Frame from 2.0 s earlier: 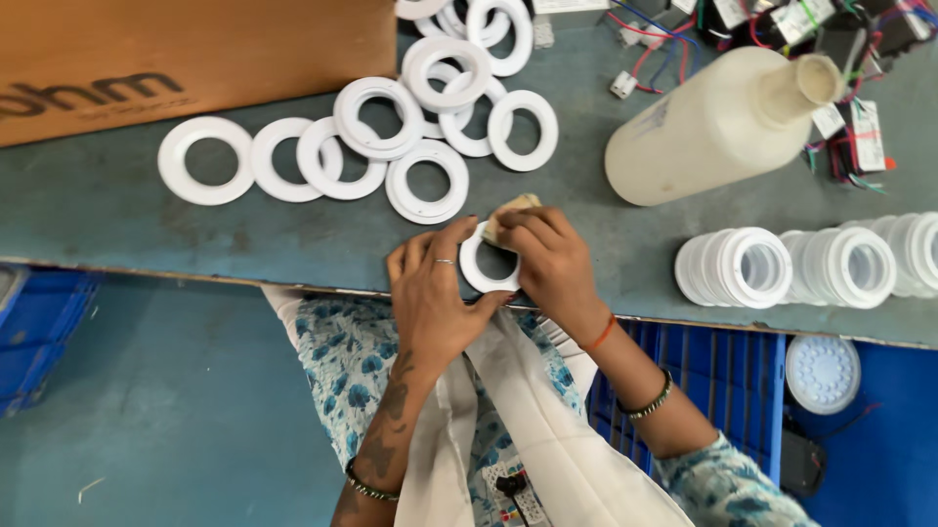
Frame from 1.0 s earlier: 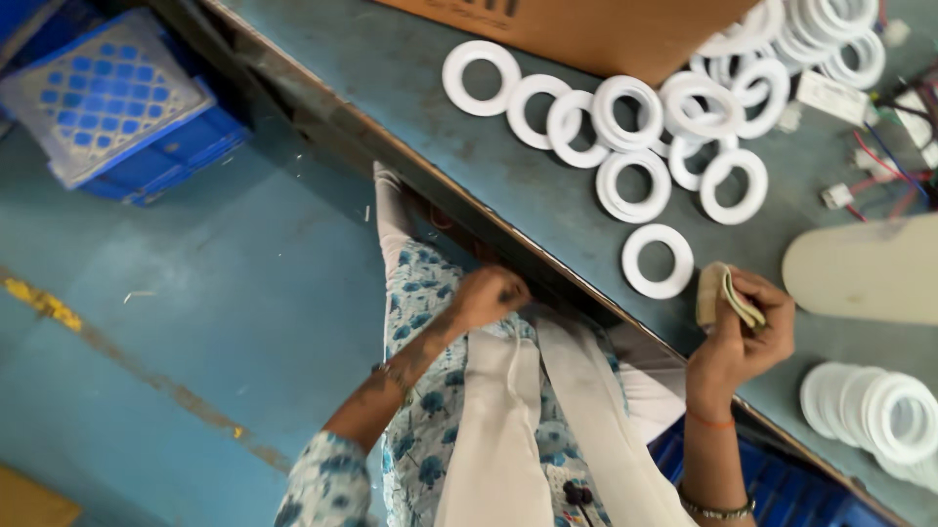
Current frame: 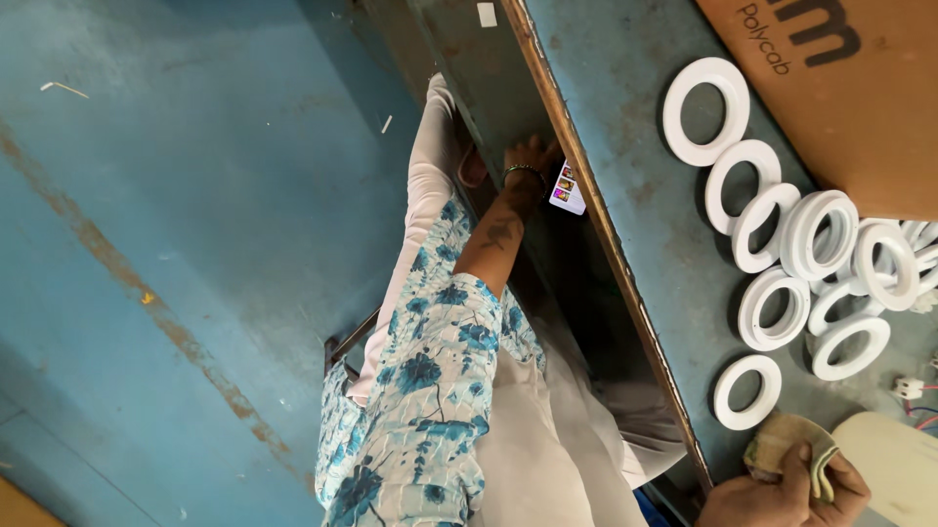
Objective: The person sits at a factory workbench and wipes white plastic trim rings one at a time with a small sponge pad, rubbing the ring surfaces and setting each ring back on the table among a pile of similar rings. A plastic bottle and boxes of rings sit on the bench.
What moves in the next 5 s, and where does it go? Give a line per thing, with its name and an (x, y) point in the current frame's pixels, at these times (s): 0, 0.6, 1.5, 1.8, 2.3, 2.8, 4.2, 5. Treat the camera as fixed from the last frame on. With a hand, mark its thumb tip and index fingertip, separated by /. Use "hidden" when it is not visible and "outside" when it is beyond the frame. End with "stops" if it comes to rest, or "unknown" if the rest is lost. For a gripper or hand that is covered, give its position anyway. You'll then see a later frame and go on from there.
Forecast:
small yellow-green sponge pad: (788, 446) (804, 447) (806, 451) (807, 450) (807, 452) (808, 451) (813, 458) (820, 455)
left hand: (559, 155)/(568, 127) (576, 149)/(596, 115) (547, 192)/(541, 170) (547, 211)/(575, 153) (554, 207)/(596, 134) (540, 216)/(588, 171) (563, 175)/(589, 141) (551, 160)/(554, 151)
right hand: (793, 451)/(818, 457) (808, 455)/(839, 458) (811, 463)/(833, 464) (814, 462)/(842, 467) (815, 459)/(840, 467) (814, 458)/(840, 465) (813, 459)/(847, 462) (824, 468)/(854, 460)

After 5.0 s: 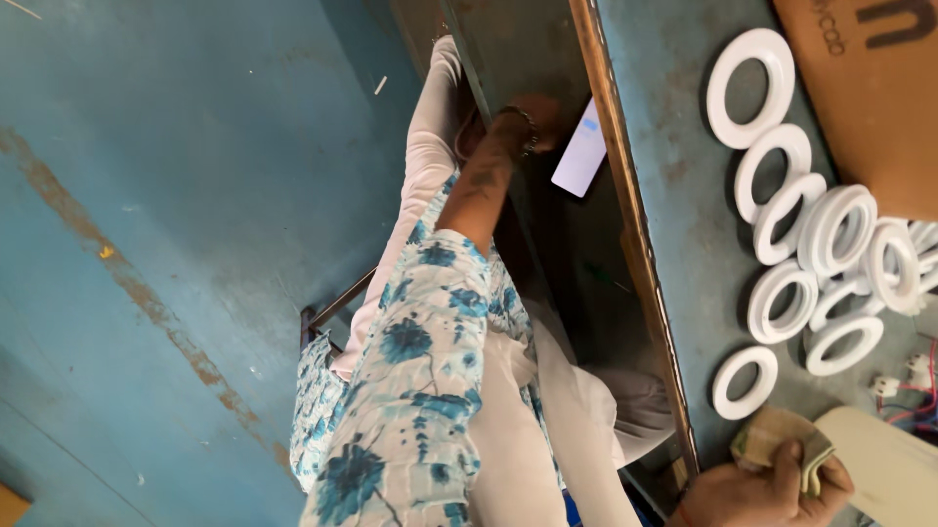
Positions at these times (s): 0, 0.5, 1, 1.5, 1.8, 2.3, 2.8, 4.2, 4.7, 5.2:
white plastic trim ring: (744, 382) (744, 382) (744, 382) (744, 382) (744, 382) (744, 382) (744, 382) (710, 390) (715, 389) (727, 399)
small yellow-green sponge pad: (780, 442) (785, 443) (784, 446) (786, 439) (783, 439) (775, 431) (744, 425) (730, 379) (736, 369) (715, 396)
left hand: (545, 137)/(548, 130) (570, 163)/(577, 148) (592, 172)/(598, 158) (529, 200)/(562, 173) (521, 193)/(578, 153) (448, 134)/(409, 81) (389, 206)/(384, 196) (656, 404)/(713, 334) (662, 403)/(714, 341) (668, 415)/(740, 354)
right hand: (783, 454)/(810, 448) (791, 461)/(822, 449) (801, 462)/(820, 450) (795, 462)/(818, 452) (784, 451)/(822, 453) (780, 440)/(809, 451) (755, 426)/(777, 435) (688, 402)/(715, 371) (697, 391)/(719, 362) (680, 420)/(700, 392)

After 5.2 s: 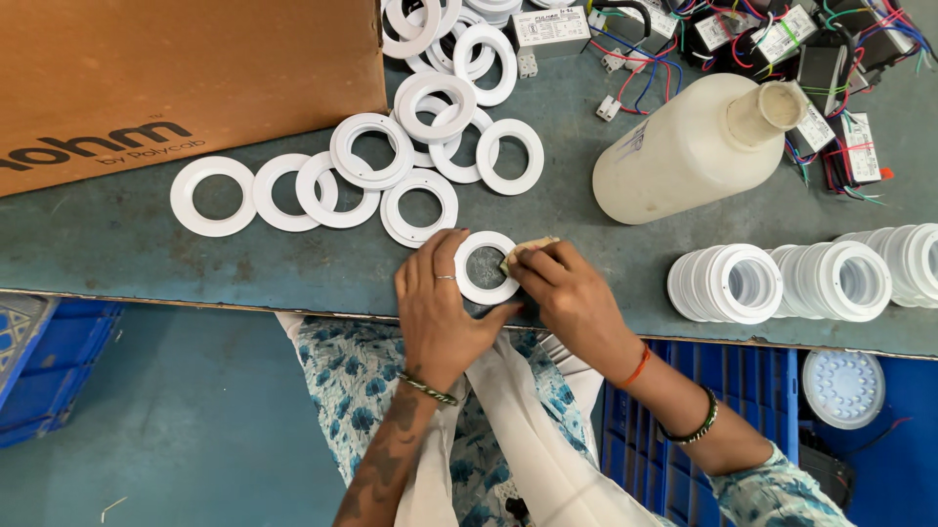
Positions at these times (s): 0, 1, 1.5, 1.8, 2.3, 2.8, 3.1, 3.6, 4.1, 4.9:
white plastic trim ring: (488, 268) (486, 266) (488, 266) (487, 268) (486, 269) (485, 270) (492, 270) (499, 276) (502, 277) (496, 286)
small yellow-green sponge pad: (528, 250) (530, 237) (534, 242) (508, 223) (511, 225) (507, 231) (523, 252) (535, 243) (551, 266) (538, 269)
left hand: (514, 303)/(463, 233) (508, 299)/(467, 246) (516, 298)/(468, 245) (515, 300)/(468, 244) (513, 300)/(467, 254) (502, 304)/(470, 247) (502, 315)/(461, 247) (511, 309)/(474, 243) (511, 318)/(483, 244) (518, 307)/(464, 227)
right hand: (535, 290)/(511, 264) (522, 290)/(503, 257) (549, 282)/(514, 257) (523, 263)/(492, 241) (521, 264)/(492, 244) (522, 263)/(494, 245) (546, 284)/(515, 259) (544, 283)/(513, 256) (556, 313)/(526, 283) (549, 307)/(521, 275)

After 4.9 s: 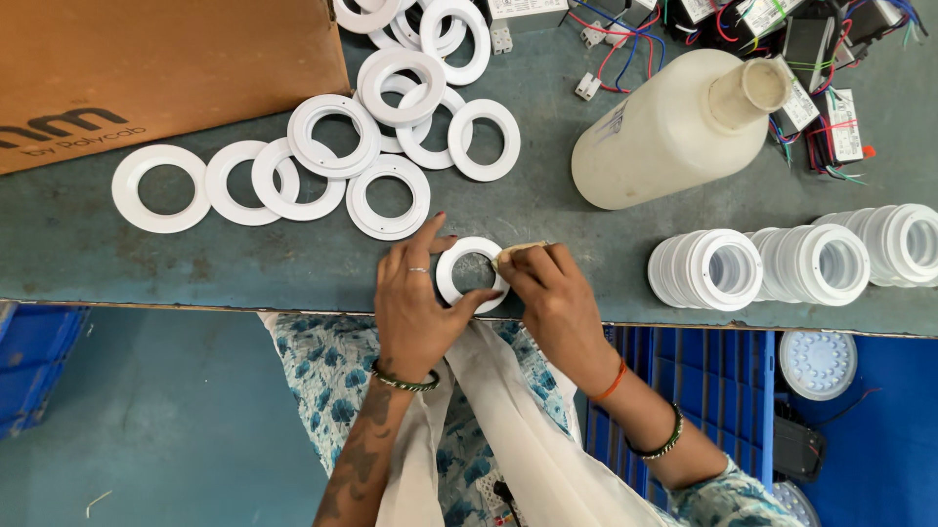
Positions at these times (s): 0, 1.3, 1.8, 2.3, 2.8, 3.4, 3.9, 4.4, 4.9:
white plastic trim ring: (473, 274) (469, 271) (460, 266) (446, 284) (465, 290) (502, 315) (511, 316) (526, 337) (486, 347)
small yellow-green sponge pad: (517, 255) (510, 240) (533, 327) (524, 274) (534, 261) stops
left hand: (498, 294)/(440, 213) (486, 312)/(452, 237) (479, 294)/(435, 245) (464, 322)/(389, 249) (467, 329)/(422, 251) (495, 347)/(448, 263) (517, 354)/(465, 267) (522, 376)/(511, 280) (396, 291)/(477, 263)
right hand: (529, 294)/(500, 261) (514, 284)/(484, 251) (542, 339)/(515, 324) (527, 269)/(525, 227) (498, 351)/(522, 272) (487, 368)/(528, 272) (495, 361)/(530, 288) (509, 374)/(525, 289) (476, 374)/(480, 295)

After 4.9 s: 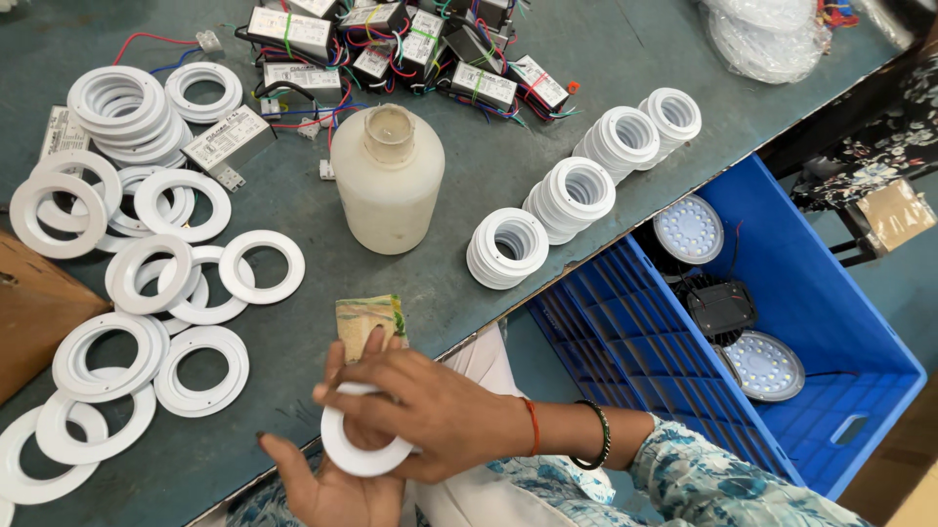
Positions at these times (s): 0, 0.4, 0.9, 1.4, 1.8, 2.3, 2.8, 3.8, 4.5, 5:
white plastic trim ring: (366, 429) (365, 437) (518, 234) (518, 235) (510, 229) stops
small yellow-green sponge pad: (371, 325) (371, 325) (371, 325) (371, 325) (371, 325) (371, 325) (369, 327) (384, 298) (386, 290) (383, 281)
white plastic trim ring: (51, 452) (51, 452) (51, 452) (51, 452) (51, 452) (51, 452) (51, 452) (51, 452) outside (185, 406)
left hand: (253, 441)/(337, 356) (255, 440)/(332, 352) (303, 378)/(284, 363) (308, 378)/(288, 366) (306, 382)/(287, 366) (297, 388)/(282, 372) (284, 387)/(277, 380) (128, 421)/outside (104, 427)/outside (264, 398)/(125, 407)
right hand: (380, 457)/(318, 395) (393, 484)/(324, 411) (524, 274)/(497, 194) (520, 270)/(497, 197) (528, 278)/(508, 178) (398, 352)/(384, 312) (375, 305)/(363, 284) (380, 282)/(387, 272) (379, 276)/(387, 266) (376, 271)/(382, 261)

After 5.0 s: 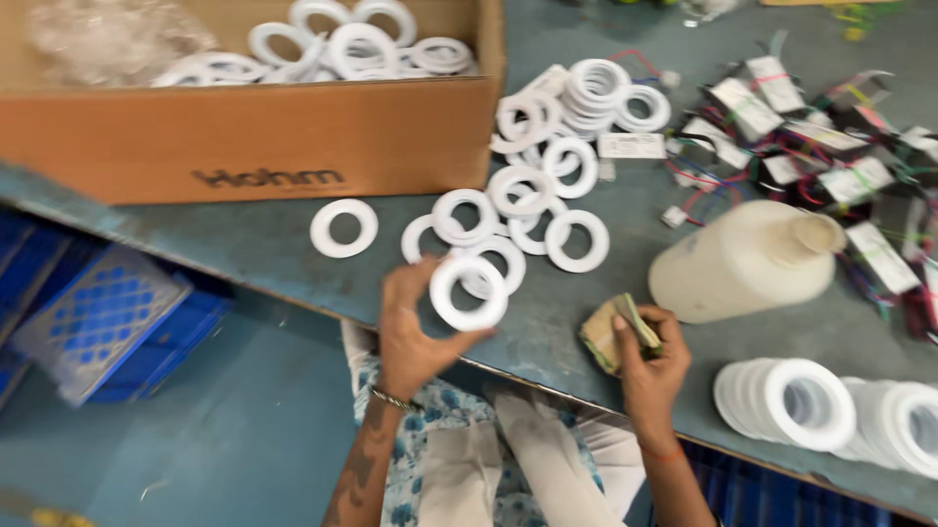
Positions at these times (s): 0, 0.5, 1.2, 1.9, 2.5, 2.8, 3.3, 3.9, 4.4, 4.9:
small yellow-green sponge pad: (617, 331) (638, 331) (572, 305) (571, 299) (570, 304) (570, 306) (583, 335) stops
white plastic trim ring: (469, 291) (541, 330) (540, 329) (540, 330) (541, 328) (542, 328) (542, 323) (543, 322) (545, 320) (548, 316)
left hand: (489, 327)/(440, 261) (546, 379)/(519, 282) (552, 370)/(529, 286) (551, 366)/(532, 290) (553, 364)/(539, 292) (561, 366)/(524, 305) (563, 358)/(531, 297) (563, 356)/(536, 297) (565, 355)/(540, 301) (567, 350)/(543, 301)
right hand: (619, 319)/(628, 316) (638, 320)/(647, 310) (582, 336)/(561, 303) (575, 335)/(556, 302) (579, 324)/(557, 303) (577, 326)/(561, 307) (600, 351)/(572, 324) (590, 342)/(574, 319) (591, 337)/(577, 316) (593, 329)/(580, 311)

